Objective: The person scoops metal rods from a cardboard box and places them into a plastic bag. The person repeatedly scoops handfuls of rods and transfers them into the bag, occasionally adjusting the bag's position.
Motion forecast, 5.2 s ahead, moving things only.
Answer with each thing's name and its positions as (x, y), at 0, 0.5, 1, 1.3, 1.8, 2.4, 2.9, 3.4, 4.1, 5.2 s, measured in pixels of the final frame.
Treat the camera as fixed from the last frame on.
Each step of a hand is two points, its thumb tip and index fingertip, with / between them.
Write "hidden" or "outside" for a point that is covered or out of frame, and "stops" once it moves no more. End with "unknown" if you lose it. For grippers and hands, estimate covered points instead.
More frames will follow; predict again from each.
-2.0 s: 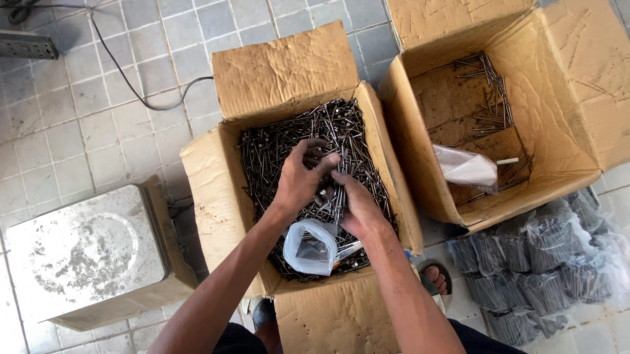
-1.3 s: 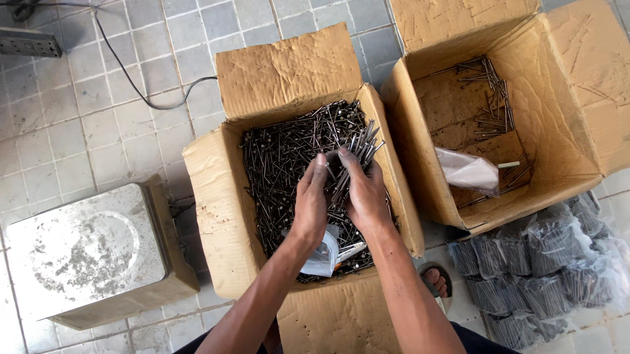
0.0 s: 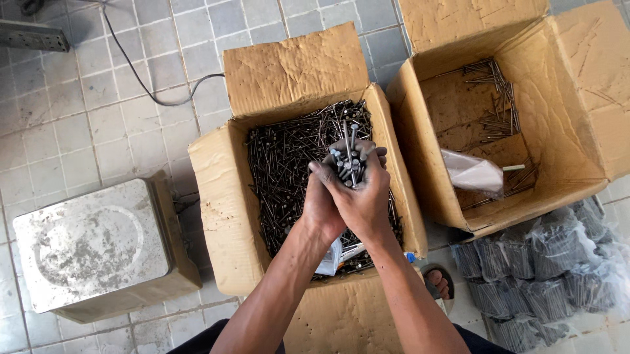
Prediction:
translucent plastic bag: (330, 258) (330, 258) (330, 258) (330, 258) (330, 258) (330, 258) (330, 258) (297, 261) (282, 262) (295, 251)
handful of metal rods: (348, 162) (354, 165) (344, 172) (352, 166) (353, 167) (365, 167) (355, 186) (317, 228) hidden hidden
left hand: (331, 150)/(354, 153) (331, 149)/(364, 146) (333, 144)/(367, 141) (322, 155)/(346, 156) (321, 157)/(347, 156) (339, 161)/(353, 159) (334, 183)/(339, 170) (309, 253)/(299, 241) (295, 231)/(295, 220) (332, 264)/(321, 259)
right hand: (313, 166)/(338, 152) (325, 162)/(337, 163) (323, 164)/(337, 162) (318, 165)/(334, 159) (321, 164)/(329, 166) (358, 147)/(354, 155) (355, 160)/(348, 173) (301, 225)/(301, 232) (312, 247)/(304, 223) (305, 233)/(311, 233)

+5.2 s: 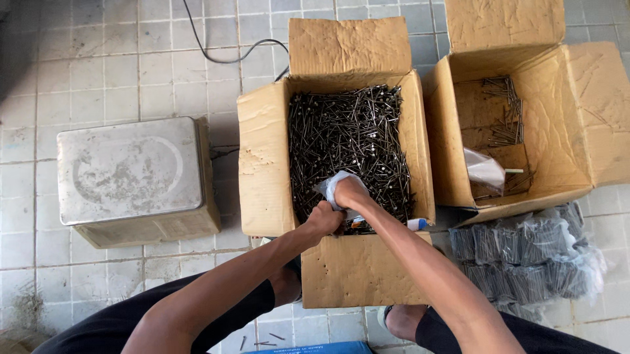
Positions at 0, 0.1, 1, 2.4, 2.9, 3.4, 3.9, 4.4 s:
left hand: (354, 223)/(342, 221) (353, 225)/(355, 230) (331, 202)/(323, 199) (333, 198)/(324, 195) (342, 209)/(330, 202) (341, 202)/(329, 199) (340, 197)/(330, 195) (340, 195)/(331, 194)
right hand: (332, 195)/(335, 198) (336, 198)/(339, 198) (332, 209)/(332, 213) (367, 160)/(389, 137) (357, 151)/(383, 133) stops

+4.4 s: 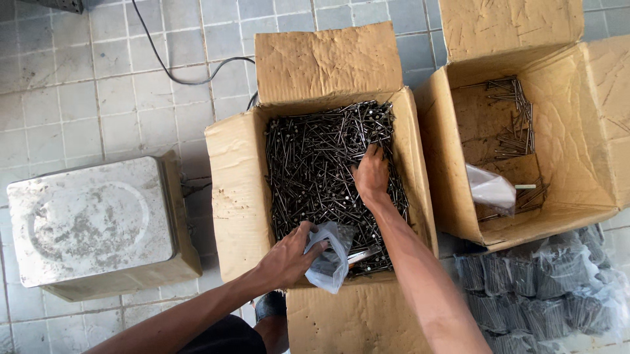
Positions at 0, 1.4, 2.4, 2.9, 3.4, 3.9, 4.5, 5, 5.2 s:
handful of metal rods: hidden (376, 179) (373, 206) (367, 204) (353, 205) (353, 201) (356, 203) (367, 200) (367, 199)
left hand: (325, 246)/(316, 241) (344, 207)/(329, 196) (368, 186)/(371, 179) (366, 195)/(369, 190) (356, 190)/(362, 177) (345, 172)/(355, 170) (348, 172)/(345, 175) (358, 211)/(361, 213) (349, 206)/(354, 204)
right hand: (351, 172)/(373, 151) (381, 179)/(385, 170) (375, 199)/(370, 200) (372, 196)/(364, 192) (357, 192)/(350, 189) (344, 206)/(339, 205) (346, 201)/(343, 189) (364, 193)/(356, 187) (367, 191)/(361, 186)

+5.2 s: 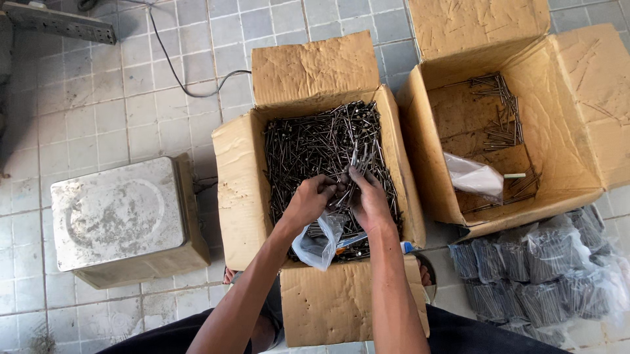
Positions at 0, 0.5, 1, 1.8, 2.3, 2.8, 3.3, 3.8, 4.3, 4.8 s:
handful of metal rods: (351, 182) (364, 178) (360, 185) (371, 173) (373, 178) (381, 162) (352, 169) (350, 175) (338, 176) (351, 178)
left hand: (334, 187)/(340, 187) (338, 190)/(337, 189) (353, 208)/(351, 207) (348, 201)/(349, 218) (351, 203)/(351, 213) (339, 180)/(365, 191) (338, 165)/(358, 169) (334, 166)/(344, 168) (325, 164)/(339, 170) (324, 169)/(341, 178)
right hand: (351, 174)/(346, 171) (364, 167)/(360, 171) (370, 170)/(365, 174) (375, 158)/(367, 161) (378, 163)/(371, 165) (372, 157)/(360, 162) (325, 171)/(336, 167) (348, 165)/(343, 168) (314, 177)/(328, 164) (337, 166)/(330, 166)

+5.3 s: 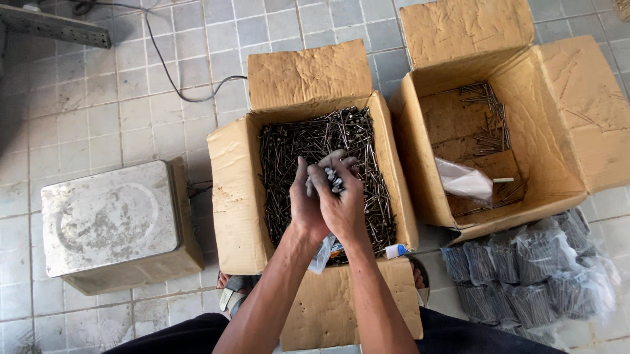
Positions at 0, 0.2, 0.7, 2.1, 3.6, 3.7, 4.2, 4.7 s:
translucent plastic bag: (319, 255) (319, 255) (319, 255) (294, 237) (309, 242) (311, 241) (310, 244) (307, 246)
handful of metal rods: (334, 181) (332, 181) (368, 172) (303, 230) hidden hidden hidden hidden
left hand: (305, 160)/(340, 162) (304, 162)/(343, 162) (284, 140)/(320, 144) (298, 235)/(301, 227) (299, 243)/(296, 232) (298, 245)/(296, 233) (300, 245)/(297, 227) (297, 219)/(295, 220)
right hand: (310, 170)/(312, 180) (312, 171)/(314, 185) (364, 151)/(353, 168) (295, 232)/(293, 227) (320, 246)/(344, 226) (329, 244)/(337, 233) (361, 214)/(379, 198) (352, 227)/(372, 205)

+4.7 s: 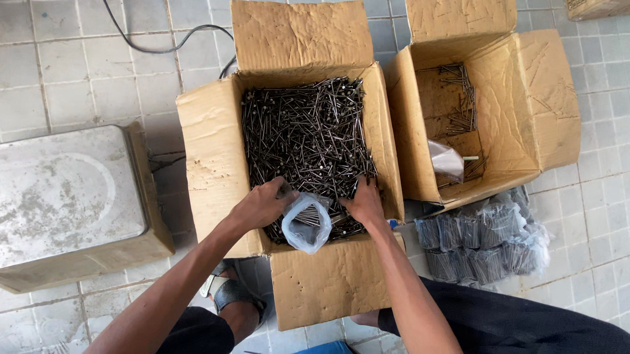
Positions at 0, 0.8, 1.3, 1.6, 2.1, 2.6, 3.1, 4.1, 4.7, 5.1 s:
handful of metal rods: hidden hidden hidden hidden (360, 185) (358, 164) (349, 167) (347, 150) (341, 156) (341, 162)
left hand: (299, 198)/(292, 198) (310, 193)/(306, 195) (309, 190)/(306, 197) (310, 190)/(305, 196) (308, 187)/(305, 192) (360, 200)/(338, 145) (339, 193)/(341, 154) (336, 160)/(331, 156) (361, 165)/(347, 153) (329, 149)/(325, 150)
right hand: (342, 203)/(360, 181) (345, 207)/(350, 187) (355, 200)/(352, 184) (353, 202)/(351, 189) (356, 195)/(356, 185) (355, 171)/(357, 159) (341, 171)/(344, 158) (340, 152)/(339, 137) (358, 137)/(349, 144) (360, 137)/(354, 143)

